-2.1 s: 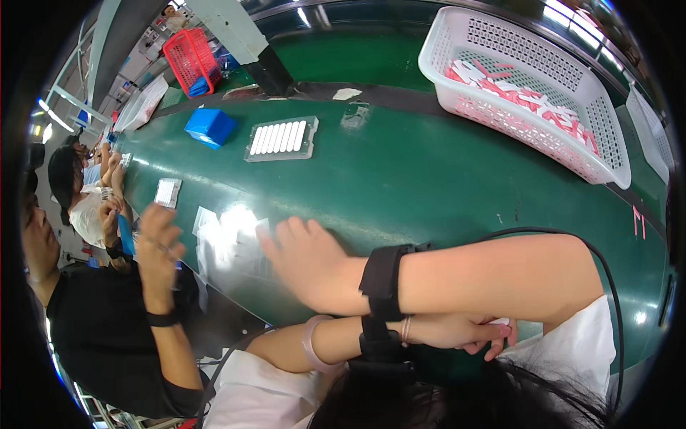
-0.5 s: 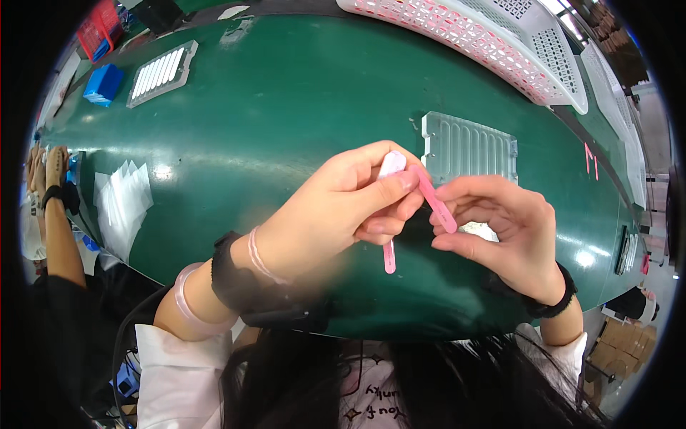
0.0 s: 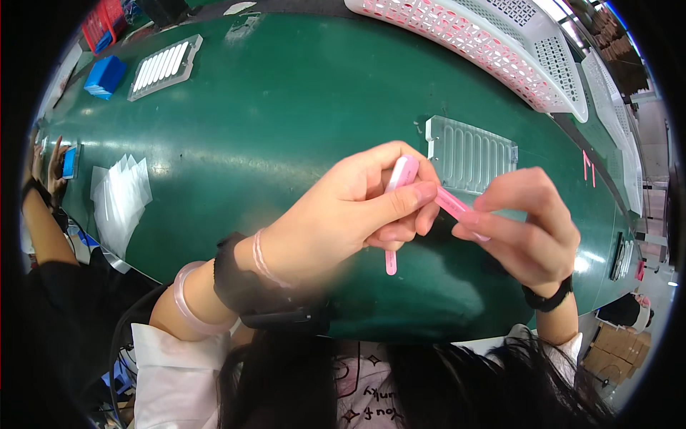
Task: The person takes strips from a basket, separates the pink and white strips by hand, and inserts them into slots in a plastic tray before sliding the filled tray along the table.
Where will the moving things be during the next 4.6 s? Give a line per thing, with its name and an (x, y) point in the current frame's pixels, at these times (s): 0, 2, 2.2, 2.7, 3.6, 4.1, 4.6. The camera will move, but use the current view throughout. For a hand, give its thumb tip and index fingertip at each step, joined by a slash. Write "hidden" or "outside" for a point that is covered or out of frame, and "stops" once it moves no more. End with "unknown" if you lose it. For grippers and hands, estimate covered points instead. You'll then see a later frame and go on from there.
bunch of pink and white strips: (399, 193) (402, 189) (413, 198) (399, 199) (389, 194) (403, 191) (413, 199)
pink and white strip: (459, 210) (447, 151) stops
left hand: (428, 181)/(437, 190) (412, 170)/(428, 158) (421, 191)/(433, 170) (420, 166)/(442, 163) (419, 179)/(427, 135) (424, 185)/(437, 167) (438, 203)/(442, 191)
right hand: (466, 225)/(475, 207) (476, 196)/(473, 173) (450, 188)/(450, 156) (466, 168)/(462, 158) (464, 174)/(462, 167) (448, 223)/(448, 193) (464, 186)/(456, 155)

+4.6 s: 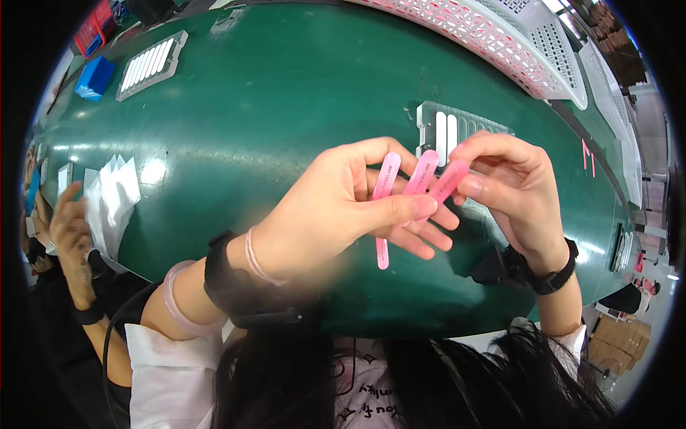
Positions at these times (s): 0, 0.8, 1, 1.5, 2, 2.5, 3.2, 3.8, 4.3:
bunch of pink and white strips: (403, 191) (393, 178) (388, 180) (403, 188) (389, 196) (391, 268) hidden hidden hidden
pink and white strip: (449, 182) (463, 143) stops
pink and white strip: hidden (433, 171) (441, 158) (473, 146) stops
pink and white strip: hidden (406, 165) (405, 165) (415, 178) (483, 130) (483, 149) stops
pink and white strip: hidden hidden hidden hidden hidden (440, 207) (489, 153) stops
pink and white strip: hidden hidden hidden hidden hidden hidden (373, 232) (446, 234) (520, 235)
left hand: (431, 195)/(435, 182) (411, 174)/(419, 168) (412, 174)/(419, 164) (412, 173)/(430, 163) (411, 173)/(428, 176) (437, 211)/(442, 229) (378, 257)/(397, 203) (429, 261)/(516, 183) (519, 272)/(514, 235)
right hand: (459, 176)/(449, 142) (460, 156)/(460, 132) (479, 144)/(477, 140) (467, 191)/(470, 169) (504, 162)/(500, 143) (457, 209)/(457, 190) (487, 205)/(490, 179) (466, 238)/(466, 200) (554, 249)/(555, 207)

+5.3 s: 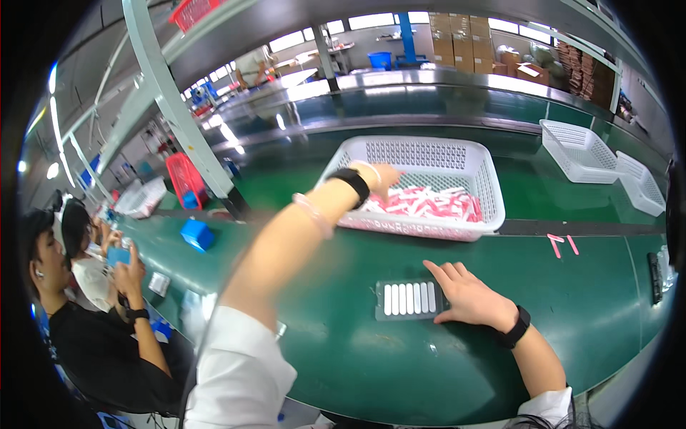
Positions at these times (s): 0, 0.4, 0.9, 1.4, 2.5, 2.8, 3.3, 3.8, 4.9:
clear slotted plastic tray: (412, 299) (412, 299) (412, 299) (412, 299) (412, 299) (412, 299) (412, 299) (412, 295) (251, 245)
clear slotted plastic tray: (283, 329) (283, 329) (283, 329) (283, 329) (283, 329) (283, 329) (283, 329) (283, 329) (242, 319)
bunch of pink and white strips: hidden hidden (378, 185) (381, 155) (385, 321) (377, 320) (379, 346) (379, 351) (395, 379)
pink and white strip: hidden hidden hidden hidden (408, 314) (404, 316) (447, 280) (444, 294) hidden
left hand: (382, 204)/(392, 183) (377, 212)/(379, 202) (378, 199)/(379, 187) (387, 152)/(387, 158) (389, 318)/(397, 324) (387, 321)/(392, 325) (388, 331)/(405, 338) (386, 338)/(409, 333) (407, 375)/(410, 375)
right hand: (437, 320)/(430, 264) (435, 319)/(427, 263) (435, 317)/(425, 264) (437, 317)/(426, 265) (408, 310)/(411, 306) (404, 317)/(405, 309) (447, 278)/(449, 274) (452, 315)/(444, 256) (265, 338)/(246, 293)

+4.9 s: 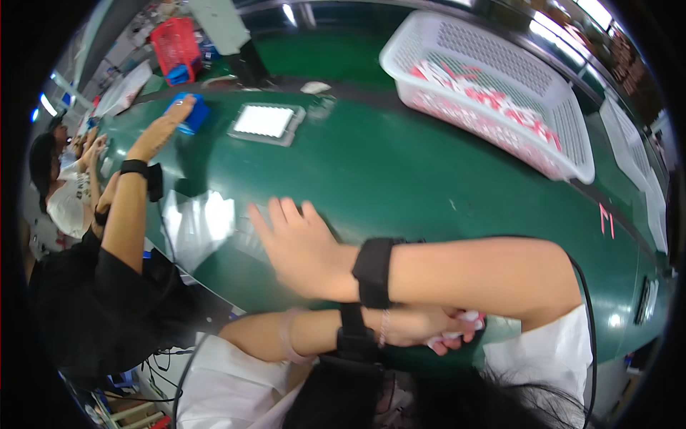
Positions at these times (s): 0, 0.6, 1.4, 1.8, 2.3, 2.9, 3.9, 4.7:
clear slotted plastic tray: (255, 238) (480, 217) (483, 214) (483, 214) (485, 213) (488, 238) stops
bunch of pink and white strips: (459, 328) (475, 286) (472, 262) (459, 258) (457, 249) (460, 254) (437, 229) (453, 237)
pink and white strip: hidden hidden hidden hidden hidden (477, 263) (471, 238) (471, 238)
pink and white strip: hidden hidden hidden hidden hidden hidden (483, 211) (478, 227)
left hand: (475, 327)/(476, 325) (476, 291)/(489, 281) (471, 267)/(479, 264) (464, 245)/(478, 240) (468, 249)/(476, 244) (476, 259)/(481, 253) (453, 228)/(459, 224) (469, 242)/(478, 236)
right hand: (284, 260)/(260, 196) (504, 250)/(509, 212) (500, 253)/(495, 252) (493, 284)/(491, 266) (504, 239)/(504, 188) (493, 252)/(490, 234) (499, 217)/(499, 208) (505, 216)/(500, 209)

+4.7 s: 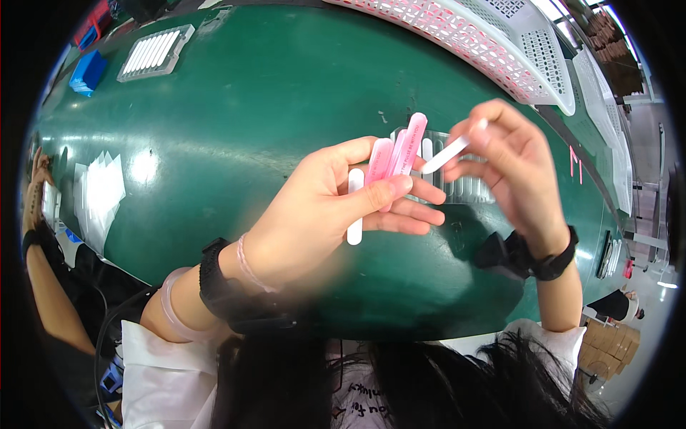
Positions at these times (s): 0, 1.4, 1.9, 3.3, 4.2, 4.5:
bunch of pink and white strips: (388, 166) (399, 189) (385, 184) (425, 231) (446, 248) hidden
pink and white strip: (452, 149) (439, 170) stops
pink and white strip: hidden (422, 187) (459, 151) (458, 170) stops
pink and white strip: hidden hidden hidden (450, 216) (475, 173) (475, 173)
pink and white strip: hidden hidden hidden hidden (470, 232) (498, 169)
left hand: (413, 174)/(427, 165) (415, 189)/(428, 179) (403, 173)/(421, 169) (439, 227)/(451, 225) (446, 241)/(459, 261) (434, 262)/(449, 246)
right hand: (469, 139)/(460, 129) (451, 174)/(459, 134) (485, 195)/(473, 172) (462, 224)/(457, 187) (470, 242)/(465, 205) (502, 172)/(502, 153)

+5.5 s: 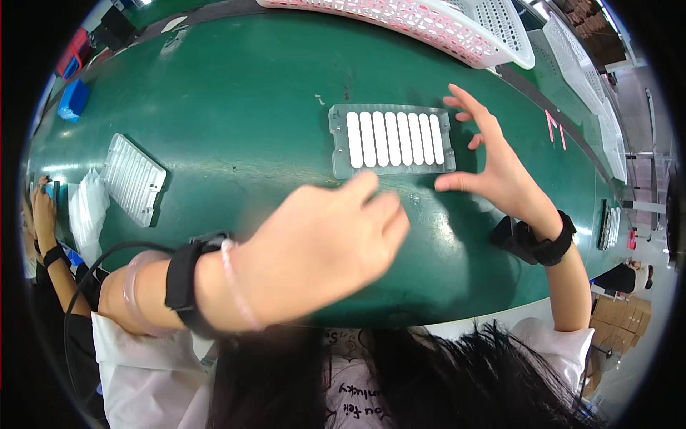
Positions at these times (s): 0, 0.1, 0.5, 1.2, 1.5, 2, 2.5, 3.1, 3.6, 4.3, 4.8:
clear slotted plastic tray: (392, 139) (391, 136) (279, 85) (132, 74) (132, 74) (132, 74) (132, 74) hidden hidden hidden hidden
clear slotted plastic tray: (134, 179) (134, 179) (134, 179) (124, 172) (189, 146) (389, 128) stops
pink and white strip: hidden hidden (87, 248) hidden hidden (290, 302) (323, 119) (417, 125) hidden hidden hidden
black cable: hidden hidden hidden hidden hidden hidden hidden hidden hidden outside (516, 377)
left hand: (350, 239)/(390, 206) (340, 267)/(392, 233) (171, 235)/(185, 189) (103, 280)/(135, 235) (132, 311)/(182, 306) (318, 224)/(342, 244) (231, 173)/(262, 166) (370, 146)/(399, 136) (604, 334)/(598, 321) outside (633, 293)/(630, 288)
right hand: (443, 180)/(456, 92) (446, 181)/(453, 78) (334, 117)/(340, 15) (154, 214)/(119, 145) (233, 170)/(188, 93) (368, 203)/(359, 182) (375, 167)/(351, 133) (362, 201)/(351, 175) (244, 142)/(245, 131) (294, 135)/(307, 119) (291, 215)/(309, 192)

